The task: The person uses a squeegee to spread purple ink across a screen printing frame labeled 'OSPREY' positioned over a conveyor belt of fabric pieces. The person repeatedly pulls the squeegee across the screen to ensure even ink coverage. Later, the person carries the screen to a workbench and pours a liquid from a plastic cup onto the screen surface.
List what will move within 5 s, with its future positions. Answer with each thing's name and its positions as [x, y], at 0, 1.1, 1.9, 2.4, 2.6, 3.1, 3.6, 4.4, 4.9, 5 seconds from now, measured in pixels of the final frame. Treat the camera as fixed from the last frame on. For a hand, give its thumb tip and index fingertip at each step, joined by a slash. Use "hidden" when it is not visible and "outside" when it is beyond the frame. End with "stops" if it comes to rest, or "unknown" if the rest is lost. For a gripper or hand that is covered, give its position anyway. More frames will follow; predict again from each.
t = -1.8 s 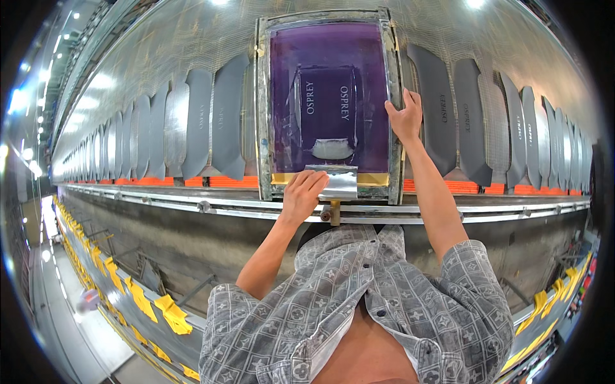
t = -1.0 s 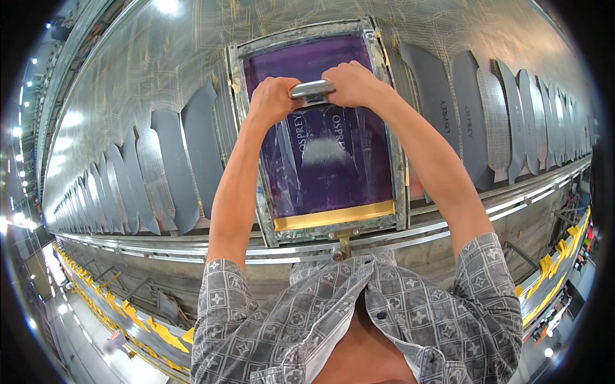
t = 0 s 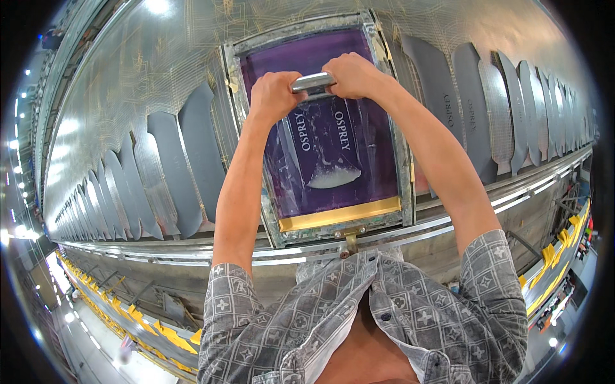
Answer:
metal-handled squeegee: [313, 84] [315, 82] [336, 173] [320, 113] [325, 199] [206, 202] [197, 164] [215, 200] [193, 127] [197, 143]
purple OSPREY screen printing frame: [319, 128] [319, 128] [319, 128] [324, 124] [310, 128] [197, 154] [192, 164] stops
left hand: [304, 94]/[299, 87] [305, 93]/[299, 85] [322, 179]/[323, 173] [307, 120]/[307, 113] [309, 207]/[317, 197] [198, 209]/[196, 202] [193, 173]/[188, 167] [206, 203]/[203, 201] [188, 136]/[182, 132] [195, 154]/[187, 150]
right hand: [333, 89]/[336, 83] [337, 88]/[337, 82] [386, 119]/[405, 98] [391, 113]/[407, 92] [384, 112]/[399, 89] [242, 139]/[256, 116] [233, 143]/[251, 122] [229, 202]/[228, 195] [208, 129]/[210, 125] [213, 148]/[213, 143]

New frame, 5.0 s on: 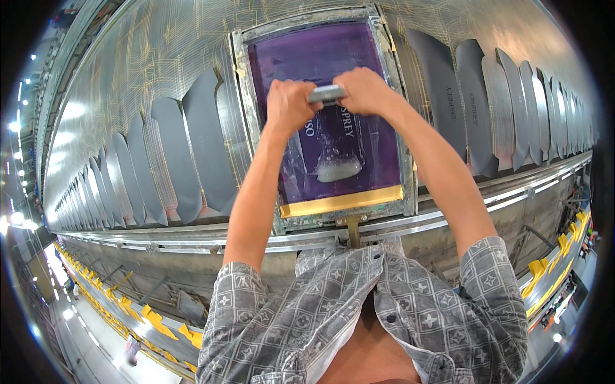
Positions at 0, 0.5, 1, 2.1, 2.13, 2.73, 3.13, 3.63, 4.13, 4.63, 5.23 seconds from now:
metal-handled squeegee: [326, 94] [335, 117] [324, 83] [336, 161] [334, 175] [275, 178] [265, 193] [261, 182] [273, 177] [284, 187] [262, 204]
purple OSPREY screen printing frame: [325, 118] [325, 118] [325, 118] [327, 110] [322, 111] [264, 119] [312, 104] [335, 105] [337, 84] [318, 104] [254, 127]
left hand: [320, 106]/[312, 100] [325, 127]/[317, 122] [317, 94]/[309, 88] [316, 170]/[326, 157] [317, 181]/[326, 169] [266, 187]/[263, 174] [264, 200]/[262, 191] [262, 205]/[259, 193] [275, 204]/[273, 193] [280, 191]/[279, 185] [248, 209]/[249, 204]
right hand: [347, 103]/[344, 98] [352, 124]/[352, 117] [343, 92]/[341, 87] [396, 102]/[412, 79] [393, 100]/[409, 78] [336, 103]/[349, 81] [378, 107]/[392, 87] [389, 107]/[401, 86] [398, 103]/[406, 83] [378, 111]/[387, 90] [312, 111]/[330, 88]

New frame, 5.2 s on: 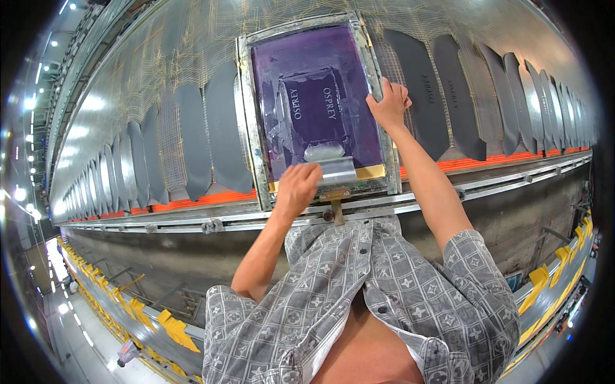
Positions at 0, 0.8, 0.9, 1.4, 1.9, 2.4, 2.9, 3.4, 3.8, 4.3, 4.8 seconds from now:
metal-handled squeegee: [332, 173] [316, 69] [317, 75] [324, 98] [327, 114] [321, 84] [329, 122] [329, 138] [310, 71] [286, 154] [247, 156]
purple OSPREY screen printing frame: [317, 109] [318, 104] [318, 104] [318, 104] [318, 104] [318, 104] [318, 104] [318, 104] [316, 101] [280, 106] [253, 114]
left hand: [315, 178]/[319, 171] [305, 79]/[303, 70] [306, 85]/[305, 75] [309, 105]/[309, 95] [312, 120]/[313, 111] [307, 90]/[306, 83] [314, 127]/[316, 118] [312, 139]/[312, 131] [300, 82]/[300, 72] [272, 169]/[274, 156] [235, 162]/[235, 154]
right hand: [371, 99]/[386, 81] [331, 75]/[335, 67] [335, 81]/[337, 75] [346, 103]/[342, 95] [346, 115]/[344, 110] [340, 90]/[338, 83] [347, 124]/[346, 119] [377, 91]/[392, 75] [376, 89]/[391, 74] [335, 87]/[349, 70] [298, 96]/[312, 77]

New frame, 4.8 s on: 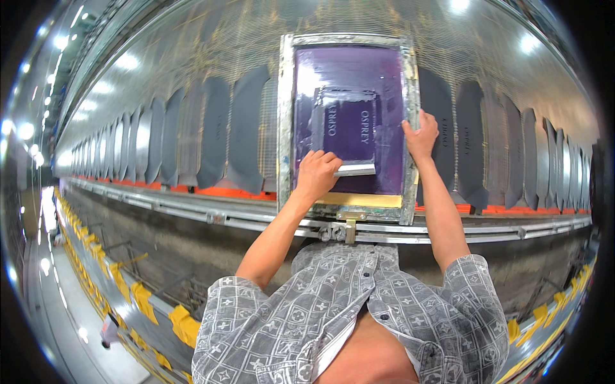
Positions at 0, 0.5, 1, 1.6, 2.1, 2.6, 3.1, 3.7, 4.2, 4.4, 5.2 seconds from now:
metal-handled squeegee: [350, 169] [347, 97] [353, 170] [349, 94] [353, 173] [350, 90] [355, 129] [351, 126] [347, 162] [302, 172] [232, 131]
purple OSPREY screen printing frame: [349, 125] [346, 126] [346, 126] [346, 126] [346, 126] [346, 126] [346, 126] [346, 126] [347, 118] [301, 121] [236, 128]
left hand: [333, 172]/[337, 164] [337, 106]/[336, 95] [338, 166]/[340, 159] [340, 102]/[335, 94] [335, 173]/[338, 166] [341, 99]/[336, 89] [342, 137]/[339, 129] [336, 129]/[338, 122] [325, 167]/[336, 155] [286, 180]/[293, 169] [224, 137]/[224, 132]
right hand: [402, 123]/[418, 109] [366, 100]/[374, 90] [369, 166]/[367, 162] [364, 103]/[365, 99] [367, 175]/[366, 168] [366, 100]/[367, 95] [369, 136]/[370, 133] [401, 132]/[421, 119] [406, 122]/[416, 106] [362, 118]/[373, 101] [287, 128]/[306, 112]

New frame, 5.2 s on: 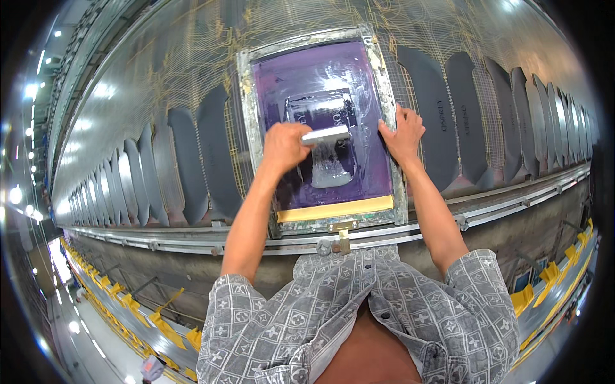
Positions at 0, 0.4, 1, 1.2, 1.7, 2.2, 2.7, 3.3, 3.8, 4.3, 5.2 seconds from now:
metal-handled squeegee: [322, 135] [312, 91] [331, 163] [317, 102] [323, 123] [333, 163] [317, 93] [337, 177] [321, 128] [330, 183] [219, 217]
purple OSPREY screen printing frame: [322, 130] [322, 130] [322, 130] [322, 130] [322, 130] [322, 130] [322, 130] [322, 130] [321, 128] [321, 124] [224, 147]
left hand: [311, 143]/[310, 137] [305, 103]/[303, 93] [316, 166]/[316, 159] [308, 113]/[304, 105] [314, 132]/[312, 126] [317, 166]/[317, 159] [309, 101]/[303, 94] [319, 185]/[324, 171] [304, 133]/[310, 127] [309, 190]/[321, 179] [211, 220]/[213, 214]
right hand: [379, 123]/[398, 104] [330, 99]/[334, 90] [350, 162]/[348, 155] [338, 109]/[338, 103] [342, 128]/[341, 124] [351, 165]/[350, 158] [334, 97]/[336, 91] [343, 180]/[347, 152] [382, 123]/[394, 104] [384, 117]/[393, 95] [261, 138]/[273, 118]

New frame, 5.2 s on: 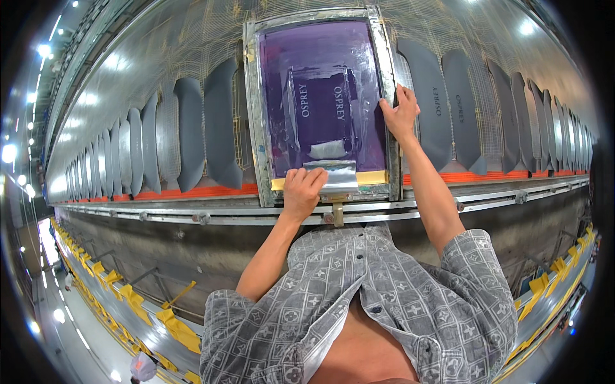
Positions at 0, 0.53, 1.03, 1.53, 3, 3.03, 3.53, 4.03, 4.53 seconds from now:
metal-handled squeegee: [331, 177] [325, 84] [330, 114] [325, 80] [320, 71] [320, 71] [333, 141] [331, 150] [320, 83]
left hand: [314, 181]/[324, 173] [312, 93]/[311, 88] [320, 122]/[318, 115] [314, 86]/[310, 83] [313, 80]/[307, 75] [314, 80]/[308, 74] [318, 142]/[320, 136] [313, 155]/[320, 147] [306, 88]/[310, 80]
right hand: [382, 101]/[396, 85] [341, 79]/[347, 69] [346, 121]/[346, 114] [341, 88]/[344, 82] [336, 78]/[336, 73] [335, 78]/[336, 73] [345, 146]/[343, 134] [380, 100]/[396, 87] [380, 98]/[395, 82]

